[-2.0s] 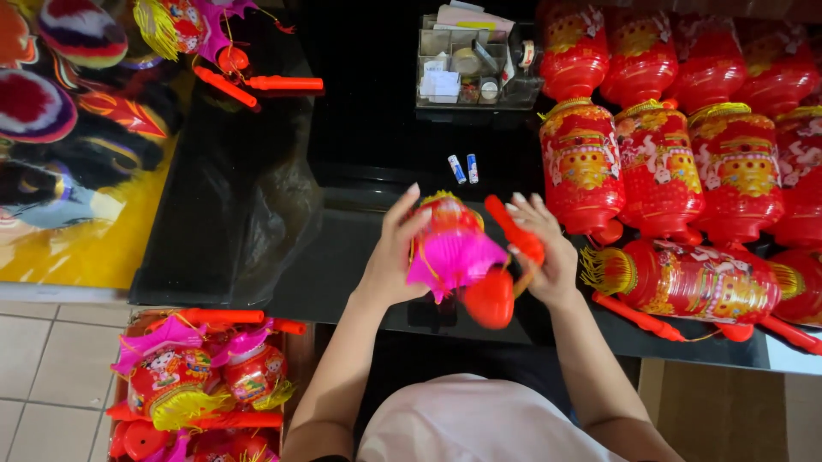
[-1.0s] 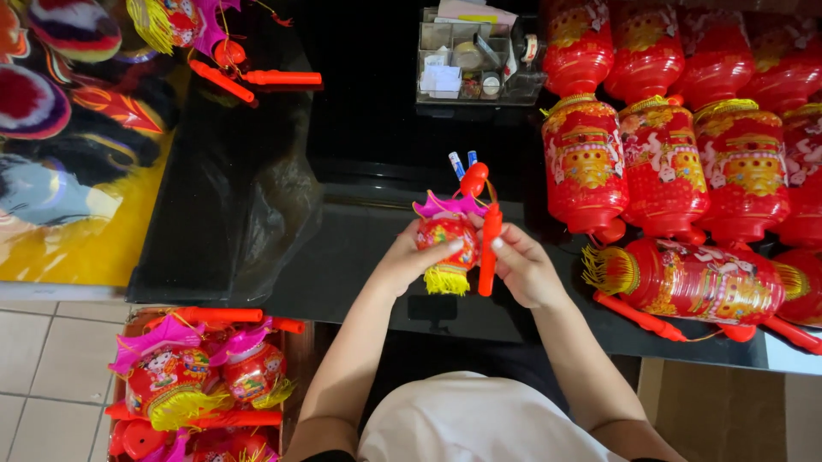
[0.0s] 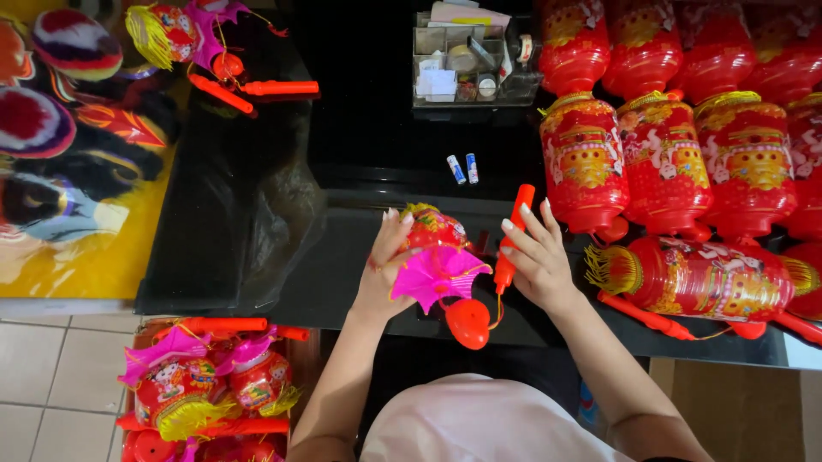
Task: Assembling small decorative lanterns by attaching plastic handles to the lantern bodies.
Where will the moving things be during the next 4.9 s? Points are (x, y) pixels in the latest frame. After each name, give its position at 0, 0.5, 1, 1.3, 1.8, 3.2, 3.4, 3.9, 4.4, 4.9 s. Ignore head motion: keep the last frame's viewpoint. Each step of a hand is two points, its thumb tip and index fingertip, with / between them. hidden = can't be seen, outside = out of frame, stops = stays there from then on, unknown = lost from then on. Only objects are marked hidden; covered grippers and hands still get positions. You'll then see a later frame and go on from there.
small red lantern with pink top and yellow tassel: (434, 246) (356, 223) (330, 193) stops
red plastic lantern handle: (514, 237) (465, 218) (483, 215) (485, 212) (475, 193) (469, 191) stops
left hand: (443, 281)/(427, 250) (372, 240)/(337, 209) (478, 213)/(466, 193) (469, 191)/(476, 178) (454, 177)/(456, 170) (435, 165)/(442, 159) (435, 167)/(441, 160) (437, 166)/(444, 159) (436, 166)/(441, 162) (456, 178)/(445, 174)
right hand: (499, 252)/(502, 249) (462, 229)/(462, 214) (485, 205)/(467, 207) (487, 206)/(472, 204) (482, 209)/(482, 184) (480, 214)/(490, 195) (487, 204)/(479, 198) (485, 201)/(480, 208) (486, 201)/(480, 192) (476, 199)/(482, 184)

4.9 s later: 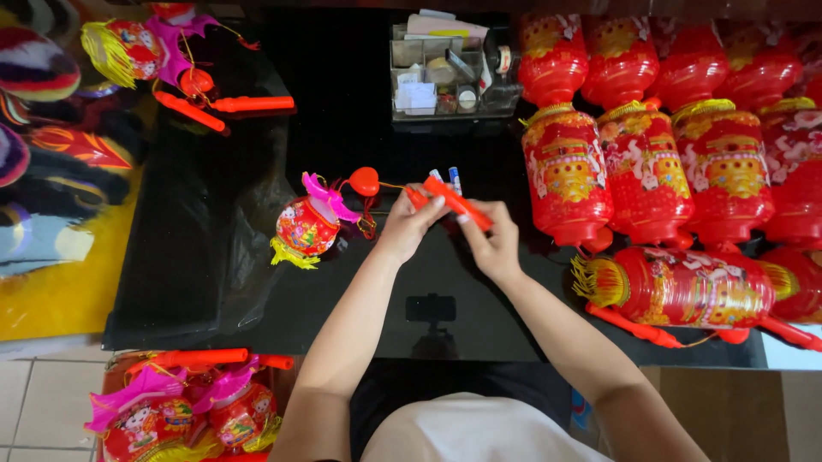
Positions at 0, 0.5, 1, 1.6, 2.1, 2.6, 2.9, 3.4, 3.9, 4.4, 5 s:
red plastic lantern handle: (457, 204) (417, 198) (430, 210) (436, 224) (431, 216) (431, 214) (431, 215) (431, 216) (431, 220) (426, 199) (416, 200)
blue and white battery: (437, 177) (440, 182) (460, 171) (460, 180) hidden hidden hidden hidden hidden hidden hidden
blue and white battery: (455, 180) hidden hidden hidden hidden hidden (470, 175) (471, 185) (471, 187) (436, 169) hidden
left hand: (443, 196)/(432, 191) (416, 184)/(406, 183) (429, 201)/(410, 196) (443, 222)/(418, 211) (438, 213)/(414, 206) (437, 212)/(413, 207) (438, 212)/(414, 207) (437, 213)/(414, 208) (441, 219)/(417, 212) (430, 195)/(402, 199) (390, 172)/(390, 167)
right hand: (464, 217)/(470, 201) (434, 190)/(447, 166) (467, 170)/(468, 158) (470, 177)/(471, 161) (465, 181)/(450, 169) (462, 186)/(458, 180) (478, 171)/(479, 156) (464, 184)/(463, 179) (456, 194)/(460, 156) (415, 222)/(424, 186) (422, 215)/(416, 191)

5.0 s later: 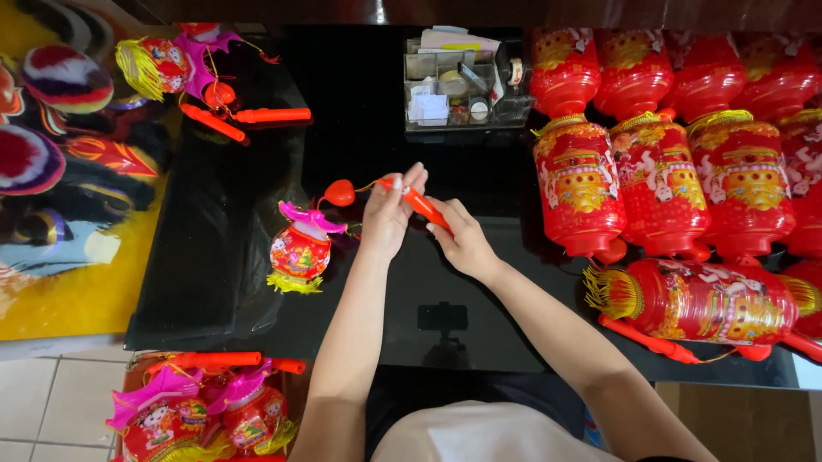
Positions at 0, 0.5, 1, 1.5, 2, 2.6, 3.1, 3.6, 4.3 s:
red plastic lantern handle: (425, 209) (426, 197) (429, 204) (431, 207) (437, 207) (435, 207) (439, 212) (449, 218) (444, 219)
left hand: (400, 181)/(400, 177) (409, 185)/(406, 175) (413, 192)/(411, 172) (417, 195)/(412, 173) (422, 197)/(409, 173) (423, 198)/(411, 181) (424, 205)/(416, 182) (430, 212)/(424, 187) (430, 203)/(426, 183)
right hand: (431, 224)/(426, 200) (444, 214)/(439, 192) (446, 213)/(440, 195) (444, 216)/(436, 211) (450, 204)/(438, 214) (446, 210)/(437, 214) (441, 223)/(444, 216) (455, 205)/(444, 223) (450, 208)/(440, 205)

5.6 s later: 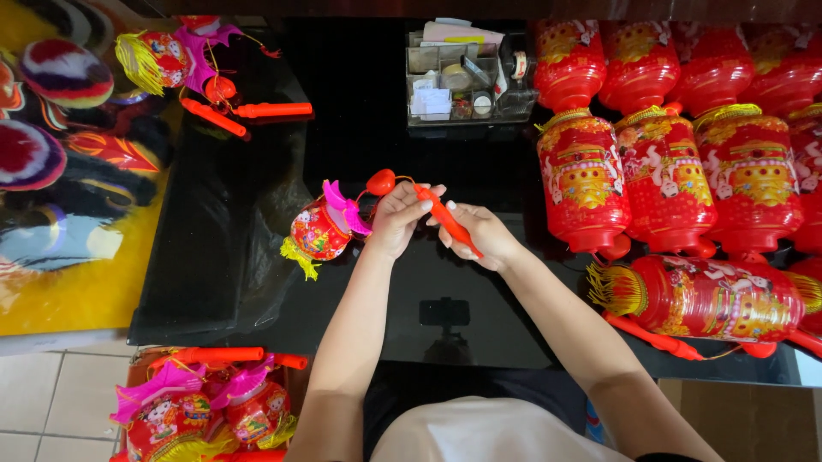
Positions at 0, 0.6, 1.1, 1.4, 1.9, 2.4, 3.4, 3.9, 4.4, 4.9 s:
small red lantern with pink top and yellow tassel: (322, 230) (322, 230) (322, 230) (322, 230) (384, 206) (440, 209) (427, 219) (424, 214) (425, 216) (424, 221)
red plastic lantern handle: (450, 222) (447, 221) (447, 219) (455, 210) (467, 195) (483, 200) (465, 202) (468, 215) (484, 216) (476, 234)
left hand: (431, 204)/(425, 188) (432, 207)/(434, 186) (433, 208)/(435, 181) (448, 208)/(444, 176) (395, 211)/(356, 156) (402, 198)/(442, 195) (405, 231)/(444, 208) (404, 221)/(444, 201) (403, 220)/(439, 201) (405, 225)/(445, 205)
right hand: (451, 202)/(433, 224) (448, 201)/(435, 225) (451, 200)/(438, 228) (460, 193)/(450, 219) (471, 182)/(462, 207) (491, 176)/(465, 210) (474, 196)/(466, 222) (467, 193)/(451, 200) (487, 191)/(460, 209) (479, 210)/(458, 222)

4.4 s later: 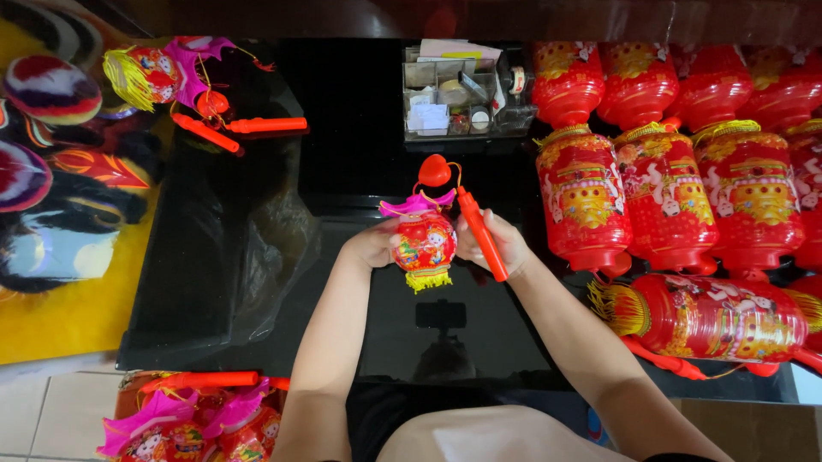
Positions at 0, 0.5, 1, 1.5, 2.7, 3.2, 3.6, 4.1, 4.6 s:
small red lantern with pink top and yellow tassel: (424, 241) (423, 247) (431, 238) (433, 294) (347, 246) stops
red plastic lantern handle: (483, 236) (476, 253) (475, 229) (485, 279) (474, 255) (473, 252) (473, 243) (466, 234) (465, 230)
left hand: (401, 240)/(437, 219) (403, 247)/(443, 225) (425, 241)/(437, 215) (444, 309)/(423, 253) (454, 286)/(438, 282) (446, 225)/(454, 216) (458, 224)/(456, 214) (430, 212)/(434, 204) (425, 209)/(430, 202)
right hand: (486, 211)/(459, 229) (478, 230)/(457, 241) (478, 212)/(461, 209) (482, 283)/(476, 262) (474, 240)/(463, 257) (476, 246)/(460, 256) (469, 254)/(466, 239) (475, 249)/(480, 237) (481, 243)/(483, 244)

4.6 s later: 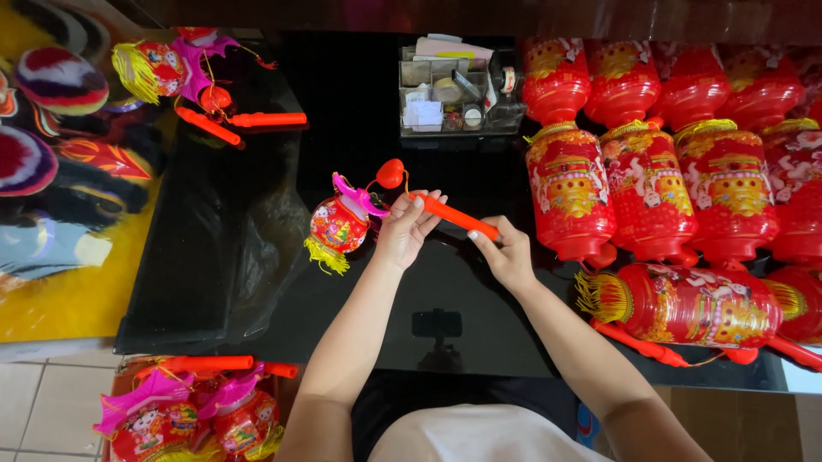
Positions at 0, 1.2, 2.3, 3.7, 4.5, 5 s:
left hand: (421, 197)/(425, 191) (422, 195)/(426, 191) (420, 194)/(423, 191) (430, 199)/(436, 186) stops

